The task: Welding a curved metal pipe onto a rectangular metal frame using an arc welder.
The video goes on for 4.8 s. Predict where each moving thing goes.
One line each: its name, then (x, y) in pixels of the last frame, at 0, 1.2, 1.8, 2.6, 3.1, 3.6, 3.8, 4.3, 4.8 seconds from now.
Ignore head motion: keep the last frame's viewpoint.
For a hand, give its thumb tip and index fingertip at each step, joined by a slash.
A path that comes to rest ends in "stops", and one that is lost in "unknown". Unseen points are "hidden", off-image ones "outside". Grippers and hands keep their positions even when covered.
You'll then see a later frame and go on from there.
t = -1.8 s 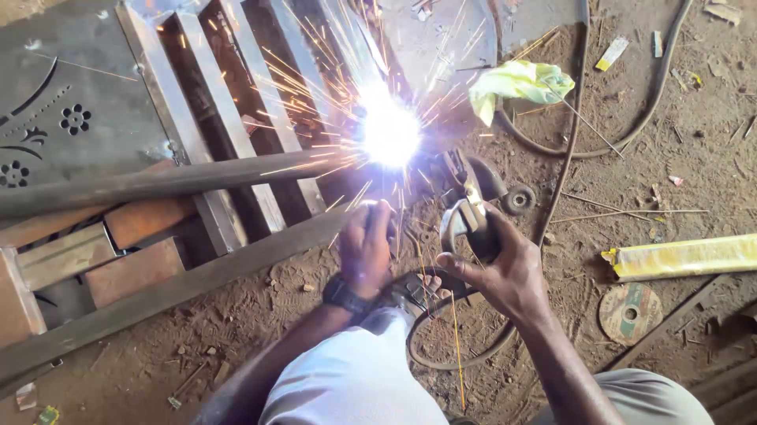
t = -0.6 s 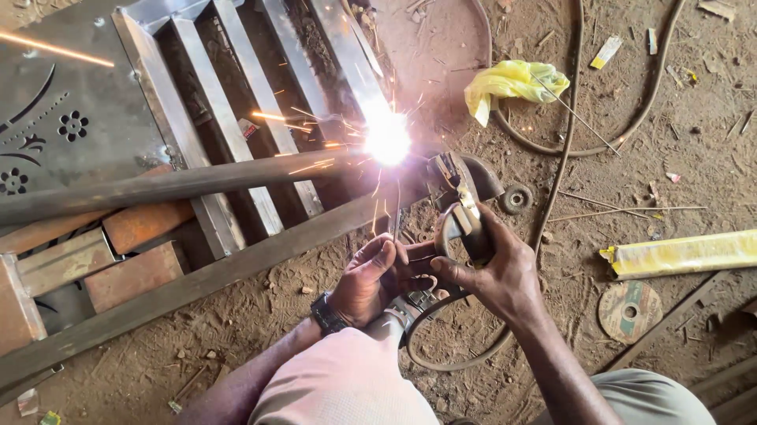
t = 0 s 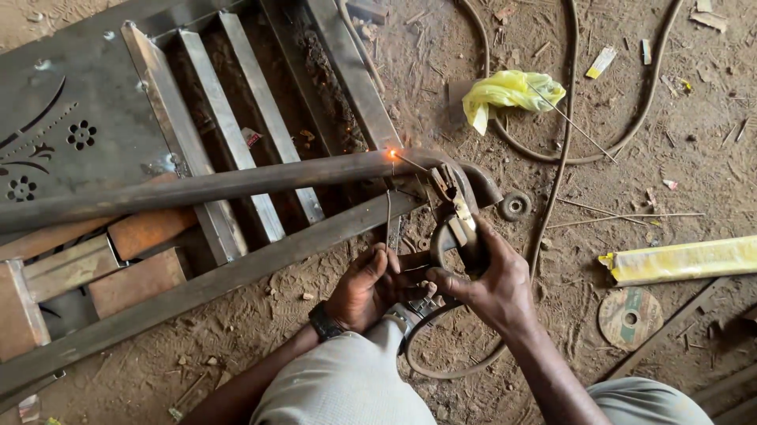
welding electrode holder with cable: (462, 223) (459, 222) (455, 222) (455, 226) (458, 226) (456, 224) (456, 225) (459, 229) (451, 236)
right hand: (434, 277)/(480, 212) (427, 278)/(478, 218) (424, 278)/(471, 216) (424, 283)/(473, 219) (422, 281)/(464, 222) (423, 284)/(472, 221) (423, 283)/(473, 221) (424, 280)/(456, 232) (420, 291)/(466, 229)

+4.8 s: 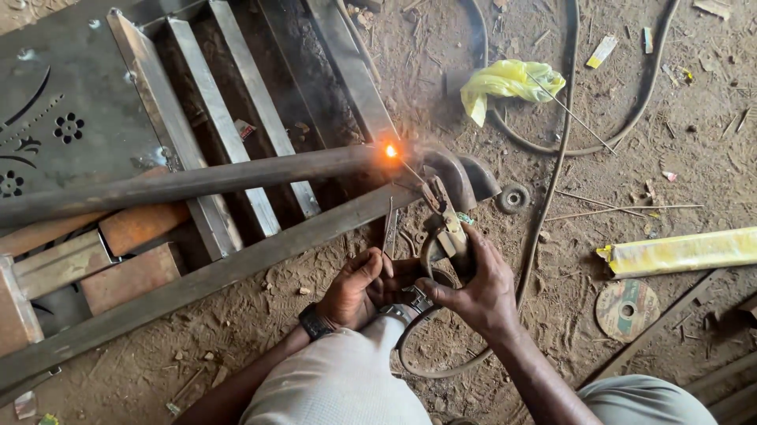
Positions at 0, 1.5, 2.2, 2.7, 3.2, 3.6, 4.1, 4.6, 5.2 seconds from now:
right hand: (420, 286)/(467, 222) (418, 286)/(466, 219) (418, 287)/(465, 222) (418, 287)/(462, 224) (420, 289)/(465, 225) (417, 290)/(463, 225) (416, 285)/(444, 246) (417, 293)/(460, 227) (414, 287)/(456, 228)

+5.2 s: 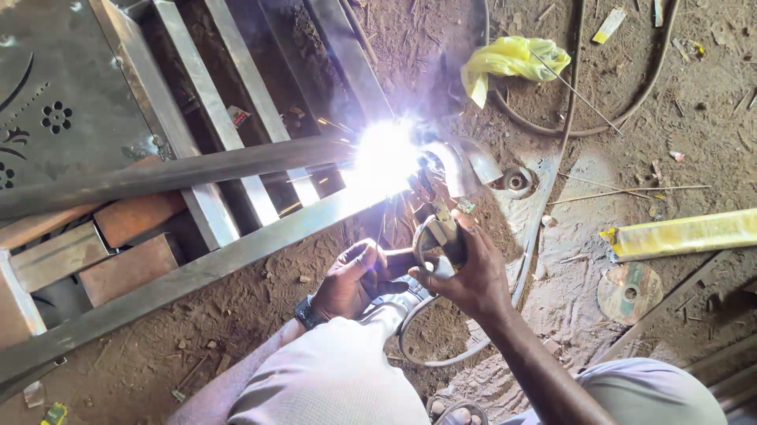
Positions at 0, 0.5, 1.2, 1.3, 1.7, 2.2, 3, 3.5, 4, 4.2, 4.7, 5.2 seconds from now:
welding electrode holder with cable: (444, 220) (440, 223) (443, 223) (443, 223) (440, 223) (439, 225) (443, 225) (438, 229) (440, 225) (438, 225) (468, 223) (479, 223)
short thin filler rod: (383, 220) (383, 220) (383, 220) (383, 221) (382, 223) (382, 224) (381, 223) (384, 226) (380, 225) (380, 225) (339, 158) (301, 96)
left hand: (367, 248)/(375, 258) (369, 249)/(380, 263) (371, 248)/(382, 262) (370, 248)/(381, 263) (366, 252)/(377, 265) (370, 250)/(380, 264) (367, 252)/(376, 266) (368, 256)/(381, 269) (365, 250)/(376, 267) (368, 251)/(377, 267) (315, 197)/(319, 191) (290, 108)/(284, 120)
right hand: (413, 275)/(454, 214) (418, 280)/(460, 215) (412, 278)/(459, 215) (411, 278)/(458, 214) (414, 280)/(458, 215) (412, 283)/(458, 217) (413, 278)/(453, 218) (413, 284)/(457, 219) (411, 278)/(452, 217) (411, 276)/(453, 218) (430, 275)/(480, 220) (439, 277)/(489, 217)

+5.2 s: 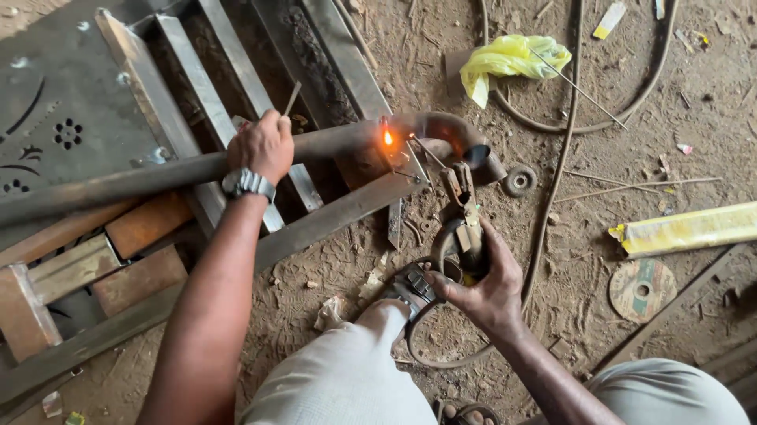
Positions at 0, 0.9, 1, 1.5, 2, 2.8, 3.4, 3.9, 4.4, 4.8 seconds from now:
welding electrode holder with cable: (470, 221) (470, 219) (469, 218) (474, 217) (506, 210) (497, 200) (475, 207) (474, 205) (478, 208) (472, 209)
long metal pipe with curved end: (229, 164) (223, 156) (222, 156) (227, 178) (229, 182) (254, 195) stops
short thin filler rod: (291, 100) (293, 103) (292, 100) (279, 110) (256, 147) (272, 140) stops
left hand: (280, 113)/(275, 125) (282, 110)/(283, 117) (282, 110)/(282, 119) (279, 137)/(275, 149) (245, 148)/(241, 157) (269, 166)/(266, 176) stops
right hand: (431, 277)/(481, 214) (432, 273)/(480, 218) (432, 273)/(481, 217) (434, 273)/(483, 212) (464, 264)/(517, 212) (466, 247)/(514, 204) (447, 262)/(494, 204) (443, 262)/(487, 210) (449, 266)/(498, 207) (445, 267)/(491, 206)

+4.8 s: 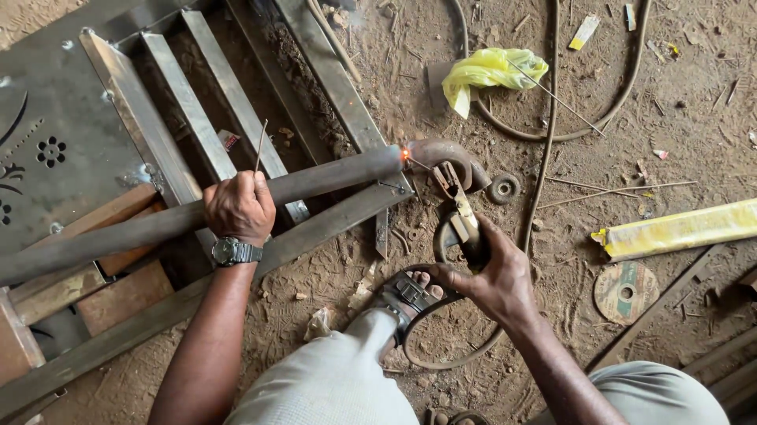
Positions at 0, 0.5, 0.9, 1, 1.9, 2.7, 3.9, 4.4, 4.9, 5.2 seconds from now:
right hand: (436, 273)/(482, 212) (438, 269)/(477, 212) (438, 267)/(483, 208) (434, 266)/(484, 207) (434, 257)/(476, 203) (428, 265)/(478, 206) (427, 259)/(477, 199) (426, 252)/(457, 210) (430, 260)/(479, 199) (427, 259)/(471, 201)

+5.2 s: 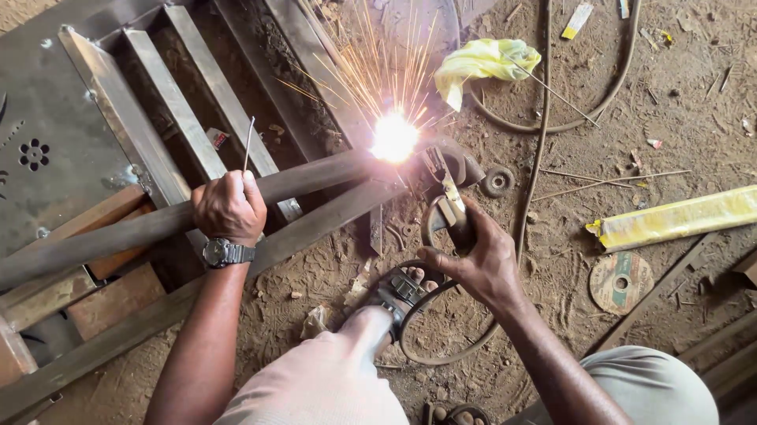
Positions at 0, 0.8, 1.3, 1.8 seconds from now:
welding electrode holder with cable: (452, 201) (472, 197) (547, 245) (528, 268)
left hand: (248, 171)/(243, 182) (248, 170)/(242, 179) (249, 163)/(245, 176) (342, 238)/(340, 242)
right hand: (423, 256)/(465, 197) (437, 247)/(486, 193) (551, 242)/(538, 249) (544, 264)/(535, 269)

